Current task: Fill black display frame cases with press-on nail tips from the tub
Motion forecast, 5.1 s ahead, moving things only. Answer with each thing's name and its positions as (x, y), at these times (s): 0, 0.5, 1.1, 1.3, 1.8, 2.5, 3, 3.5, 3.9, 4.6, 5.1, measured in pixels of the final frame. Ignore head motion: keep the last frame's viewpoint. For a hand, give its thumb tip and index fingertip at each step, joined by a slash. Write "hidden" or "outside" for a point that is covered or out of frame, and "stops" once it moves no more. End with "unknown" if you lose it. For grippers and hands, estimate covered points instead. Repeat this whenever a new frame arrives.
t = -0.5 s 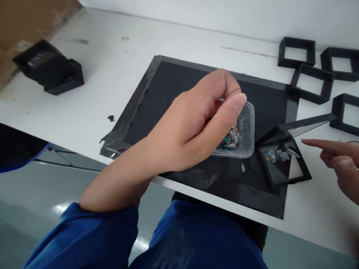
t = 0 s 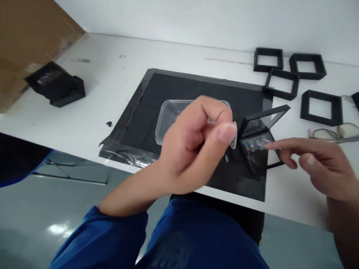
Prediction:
silver patterned pointed nail tip: (234, 132) (269, 173) (265, 174) (266, 177) (265, 156) (257, 160) stops
left hand: (233, 131)/(227, 146) (259, 185)/(260, 181) (259, 188)/(249, 172) (260, 190)/(254, 182) (252, 185)/(253, 192) (260, 181)/(249, 185) (260, 186)/(251, 186) (220, 114)/(223, 119) (185, 127)/(203, 124) (195, 122)/(198, 125) (201, 121)/(195, 124)
right hand: (293, 155)/(266, 151) (264, 182)/(256, 175) (267, 197)/(252, 169) (269, 200)/(261, 170) (266, 162)/(261, 152) (257, 167)/(252, 155) (257, 166)/(254, 157) (265, 161)/(254, 158) (265, 159)/(258, 154) (271, 154)/(266, 149) (287, 133)/(286, 134)

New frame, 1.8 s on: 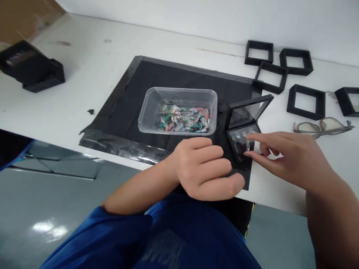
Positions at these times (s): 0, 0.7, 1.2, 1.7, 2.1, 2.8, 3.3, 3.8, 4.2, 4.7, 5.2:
silver patterned pointed nail tip: (247, 145) (242, 151) stops
left hand: (232, 172)/(232, 178) (241, 168)/(230, 174) (240, 174)/(232, 174) (199, 97)/(206, 106) (171, 116)/(191, 115) (182, 112)/(186, 117) (188, 111)/(183, 115) (184, 110)/(184, 115) (175, 115)/(185, 113) (179, 110)/(183, 116) (185, 118)/(180, 119)
right hand: (249, 152)/(245, 142) (242, 157)/(239, 146) (241, 157)/(240, 149) (250, 152)/(240, 150) (250, 151)/(245, 146) (255, 145)/(252, 141) (271, 124)/(270, 125) (261, 131)/(260, 133) (261, 133)/(259, 132) (263, 137)/(260, 133) unknown

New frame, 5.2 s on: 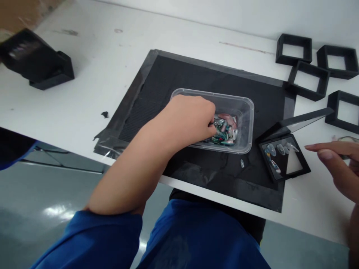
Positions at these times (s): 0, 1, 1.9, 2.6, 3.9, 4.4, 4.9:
glittery silver nail tip: hidden hidden hidden hidden (315, 182) (321, 183) (282, 163)
left hand: (210, 125)/(202, 125) (213, 121)/(214, 120) (213, 125)/(207, 126) (215, 122)/(207, 122) (302, 199)/(307, 204) (325, 200)/(311, 199) unknown

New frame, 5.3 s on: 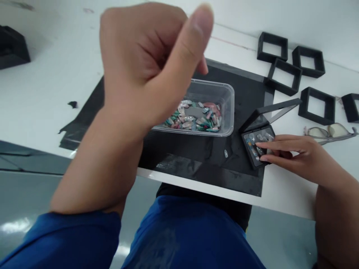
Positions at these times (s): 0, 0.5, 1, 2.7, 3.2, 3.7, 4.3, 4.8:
shiny pearly nail tip: hidden hidden hidden hidden (315, 211) (300, 211) (312, 204) (301, 201)
left hand: outside/(195, 80) (171, 96)/(187, 98) (181, 109)/(185, 111) unknown
right hand: (264, 159)/(254, 146) (269, 161)/(269, 153) (272, 157)/(269, 149) (274, 152)/(272, 149) (286, 199)/(280, 189) (291, 226)/(275, 197) (303, 224)/(283, 196) (285, 194)/(274, 199)

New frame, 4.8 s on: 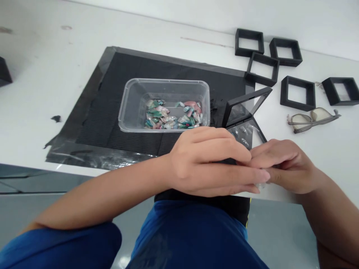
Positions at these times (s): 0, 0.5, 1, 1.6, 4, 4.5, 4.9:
clear plastic tub of nail tips: (165, 105) (165, 105) (165, 105) (165, 105) (174, 115) stops
shiny pearly nail tip: (262, 183) (255, 182) (254, 191) (247, 176) (251, 145) stops
left hand: (261, 191)/(255, 175) (253, 197)/(247, 173) (244, 193)/(237, 186) (244, 183)/(233, 182) (175, 124)/(180, 124) (180, 121)/(180, 128) (171, 118)/(185, 116)
right hand: (257, 180)/(243, 185) (246, 183)/(235, 184) (251, 211)/(234, 185) (241, 186)/(239, 176) unknown

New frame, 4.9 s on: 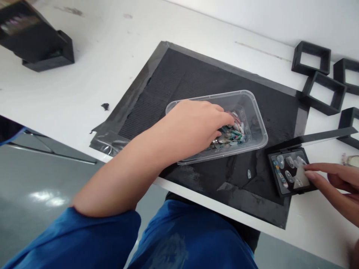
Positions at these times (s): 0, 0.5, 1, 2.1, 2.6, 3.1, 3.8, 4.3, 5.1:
blue-grey nail tip: hidden hidden (239, 117) (356, 243) outside (346, 199) (312, 172) (304, 174) (302, 174)
left hand: (215, 129)/(226, 128) (216, 128)/(214, 134) (232, 116)/(229, 118) (346, 252)/(327, 248) unknown

